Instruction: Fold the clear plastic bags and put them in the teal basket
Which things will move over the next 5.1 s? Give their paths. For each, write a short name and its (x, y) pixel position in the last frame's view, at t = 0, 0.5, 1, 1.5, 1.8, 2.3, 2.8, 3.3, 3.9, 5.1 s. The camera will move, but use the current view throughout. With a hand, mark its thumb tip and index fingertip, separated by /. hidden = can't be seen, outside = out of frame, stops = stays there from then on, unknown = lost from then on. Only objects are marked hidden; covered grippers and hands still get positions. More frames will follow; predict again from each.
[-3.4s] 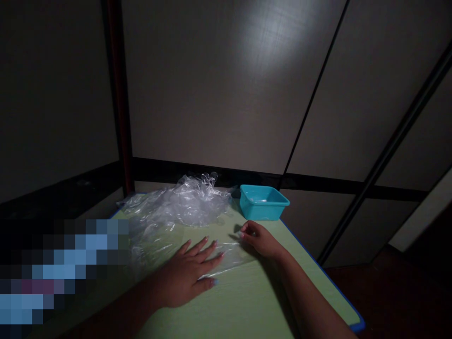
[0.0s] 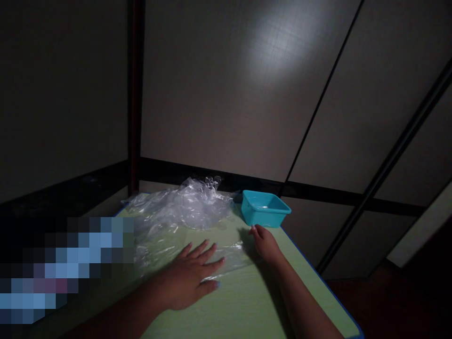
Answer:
right hand: (252, 226)/(249, 234) (252, 223)/(246, 234) (253, 226)/(249, 234) (254, 225)/(249, 232) (252, 225)/(248, 235) (251, 225)/(247, 240) (244, 243)/(241, 230) (247, 237)/(238, 238) (249, 231)/(244, 239) (236, 242)/(244, 247)

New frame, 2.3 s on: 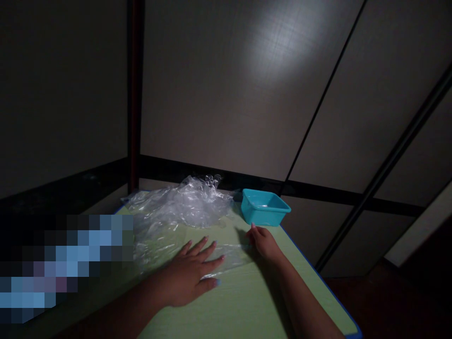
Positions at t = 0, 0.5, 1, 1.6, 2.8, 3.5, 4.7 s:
right hand: (251, 223)/(247, 238) (244, 241)/(241, 229) (247, 235)/(237, 236) (249, 229)/(244, 237) (236, 240)/(244, 245) (253, 241)/(258, 234) (229, 249)/(229, 229)

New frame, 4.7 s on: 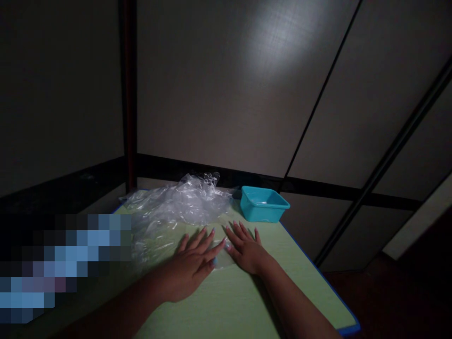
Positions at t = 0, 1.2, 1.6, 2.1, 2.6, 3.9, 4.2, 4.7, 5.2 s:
clear plastic bag: (224, 256) (213, 257) (216, 257) (214, 255) (213, 257) (213, 256) (212, 257) (205, 254) (211, 253)
left hand: (216, 262)/(224, 242) (201, 250)/(195, 247) (205, 252)/(196, 252) (200, 246)/(195, 253) (196, 236)/(193, 242) (200, 246)/(201, 236) (198, 239)/(198, 242) (199, 238)/(196, 240) (197, 241)/(197, 240)
right hand: (227, 247)/(227, 227) (218, 259)/(222, 232) (217, 260)/(221, 232) unknown

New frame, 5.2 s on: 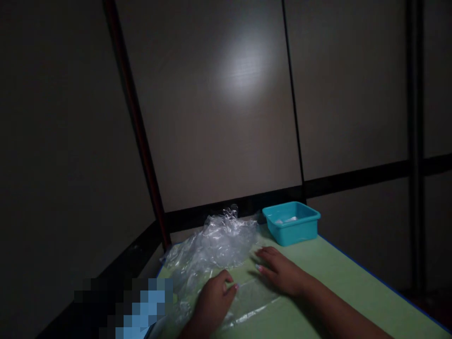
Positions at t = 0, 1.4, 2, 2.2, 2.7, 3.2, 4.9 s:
left hand: (233, 286)/(233, 285) (238, 288)/(240, 283) (238, 289)/(239, 284) (238, 289)/(239, 284) (234, 292)/(236, 285) (232, 294)/(233, 288) (235, 300)/(235, 292)
right hand: (258, 267)/(254, 252) (267, 257)/(272, 261) (271, 242)/(269, 260) (270, 243)/(269, 262) (269, 244)/(269, 263) (269, 247)/(269, 264) (267, 250)/(267, 261)

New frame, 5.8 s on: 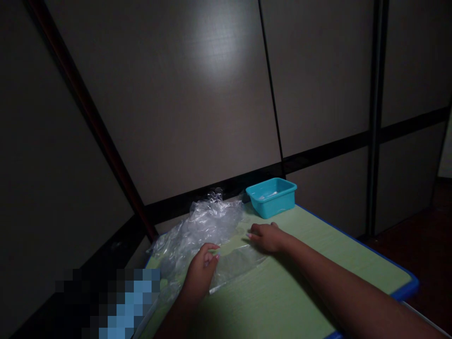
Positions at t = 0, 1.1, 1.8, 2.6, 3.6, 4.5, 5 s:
clear plastic bag: (237, 264) (223, 270) (224, 274) (222, 281) (221, 282) (233, 272) (235, 271)
left hand: (219, 254)/(219, 251) (213, 247)/(213, 247) (212, 247)/(218, 247) (220, 281)/(225, 268) (223, 276)/(226, 280) (225, 262)/(223, 267) (229, 264)/(226, 267)
right hand: (248, 234)/(252, 235) (232, 268)/(232, 238) (228, 285)/(224, 248) (227, 285)/(225, 245) (232, 286)/(225, 245) (233, 251)/(232, 250) (236, 238)/(245, 260)

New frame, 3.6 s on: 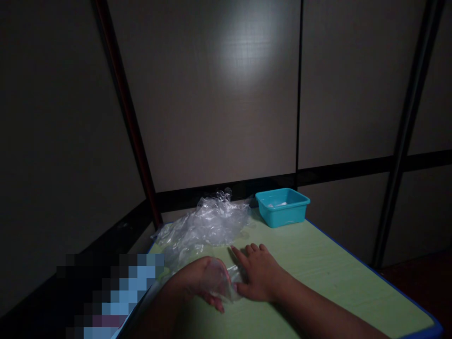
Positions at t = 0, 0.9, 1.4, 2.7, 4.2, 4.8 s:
clear plastic bag: (225, 282) (239, 274) (242, 274) (249, 271) stops
left hand: (229, 276)/(231, 281) (232, 263)/(228, 267) (236, 265)/(231, 268) (234, 279)/(237, 266) (236, 280)/(236, 265) (245, 290)/(251, 263)
right hand: (236, 288)/(232, 246) (242, 253)/(239, 252) (247, 241)/(253, 265) (260, 250)/(262, 256) (259, 247)/(261, 248) (257, 246)/(262, 251)

